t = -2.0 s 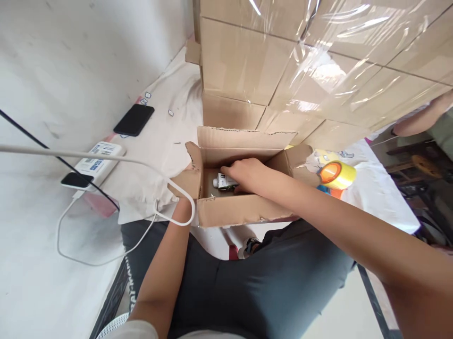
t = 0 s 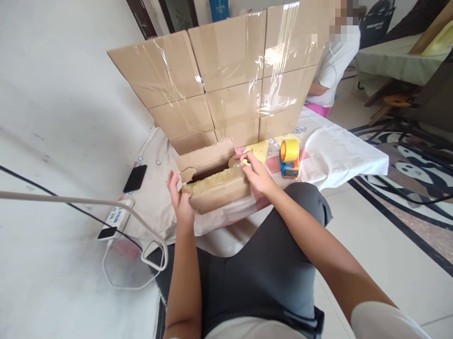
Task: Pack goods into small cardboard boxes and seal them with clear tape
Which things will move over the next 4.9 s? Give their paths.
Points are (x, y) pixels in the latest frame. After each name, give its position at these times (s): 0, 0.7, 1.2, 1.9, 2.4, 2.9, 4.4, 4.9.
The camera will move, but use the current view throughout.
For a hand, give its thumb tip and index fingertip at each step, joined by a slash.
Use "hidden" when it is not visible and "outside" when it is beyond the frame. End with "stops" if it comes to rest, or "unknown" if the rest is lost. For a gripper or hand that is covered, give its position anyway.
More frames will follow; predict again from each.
small cardboard box: (212, 179) (215, 183) (234, 181) (258, 185) stops
orange and blue tape dispenser with yellowish roll: (290, 157) (290, 157) (292, 163) (299, 175) (327, 161) (364, 155) (294, 157) (294, 157)
strip of clear tape: hidden hidden hidden hidden (301, 202) (275, 210) (232, 200) (251, 170)
right hand: (242, 163)/(241, 163) (293, 149)/(300, 148) unknown

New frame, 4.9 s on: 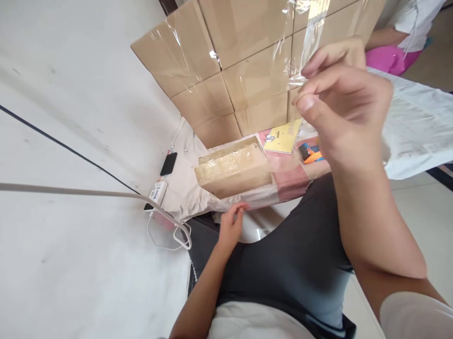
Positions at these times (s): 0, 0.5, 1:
strip of clear tape: (269, 155) (220, 152) (245, 151)
left hand: (252, 215)/(255, 215) (235, 181)/(219, 158) (245, 180)/(242, 163)
right hand: (290, 95)/(287, 103) (231, 146)/(235, 145) (275, 116)/(281, 106)

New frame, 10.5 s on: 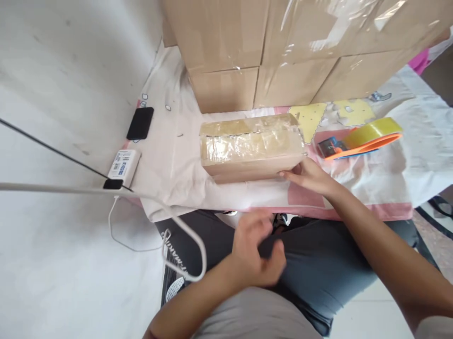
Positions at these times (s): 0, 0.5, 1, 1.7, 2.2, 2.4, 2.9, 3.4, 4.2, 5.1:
small cardboard box: (253, 148) (237, 138) (246, 136) (248, 139) (249, 138) (249, 140) (250, 140) (245, 141) (232, 145) (233, 146)
strip of clear tape: (251, 135) (226, 136) (232, 136) (231, 135) (232, 133) (233, 134) (231, 133) (227, 136) (215, 141) (216, 140)
left hand: (264, 226)/(256, 212) (251, 163)/(241, 154) (252, 165)/(254, 151) (252, 167)/(250, 154) (253, 167)/(251, 152) (255, 168)/(251, 152) (258, 167)/(253, 152) (258, 167)/(247, 152) (248, 172)/(237, 158) (249, 172)/(241, 157)
right hand: (275, 173)/(274, 158) (301, 126)/(292, 123) (296, 126)/(289, 129) (301, 117)/(310, 117) (289, 137)/(293, 128) (279, 144)/(285, 135) (285, 142)/(291, 131) (285, 133)/(292, 125) (299, 110)/(298, 108) (301, 125)/(293, 118)

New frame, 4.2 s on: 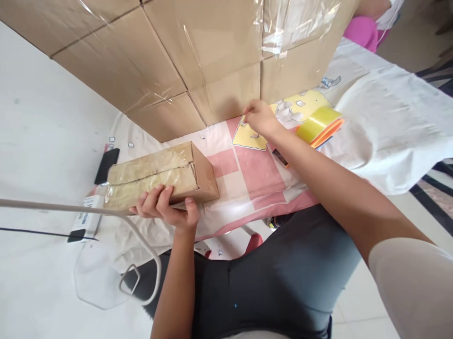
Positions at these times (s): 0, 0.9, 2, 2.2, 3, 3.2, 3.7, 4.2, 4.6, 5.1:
small cardboard box: (161, 177) (159, 179) (152, 182) (154, 182) (160, 178) (160, 179) (162, 178) (167, 177) stops
small white sticker label: hidden hidden hidden (322, 98) (212, 166) (210, 171) (209, 174) stops
right hand: (243, 119)/(241, 117) (254, 131)/(246, 126) (302, 101)/(299, 105) (316, 89)/(309, 91) (212, 167)/(215, 167) (211, 172)/(210, 172) (210, 176)/(209, 175) (215, 199)/(208, 166) (214, 196)/(208, 161) (212, 198)/(206, 169)

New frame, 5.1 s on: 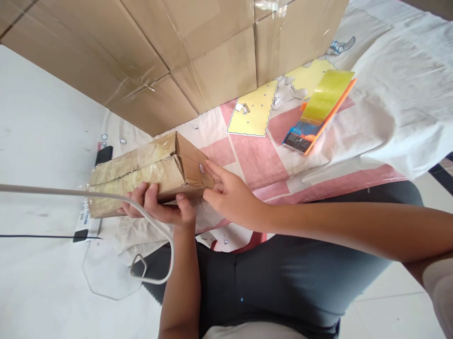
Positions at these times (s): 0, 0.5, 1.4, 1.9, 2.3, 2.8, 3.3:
small cardboard box: (150, 174) (152, 176) hidden hidden hidden outside outside
left hand: (181, 196)/(157, 184) (181, 195)/(158, 183) (219, 191)/(223, 186) (221, 191)/(224, 184) (220, 194)/(224, 187) (212, 202)/(219, 207) (202, 217)/(202, 230)
right hand: (205, 193)/(199, 162) (202, 175)/(191, 140) unknown

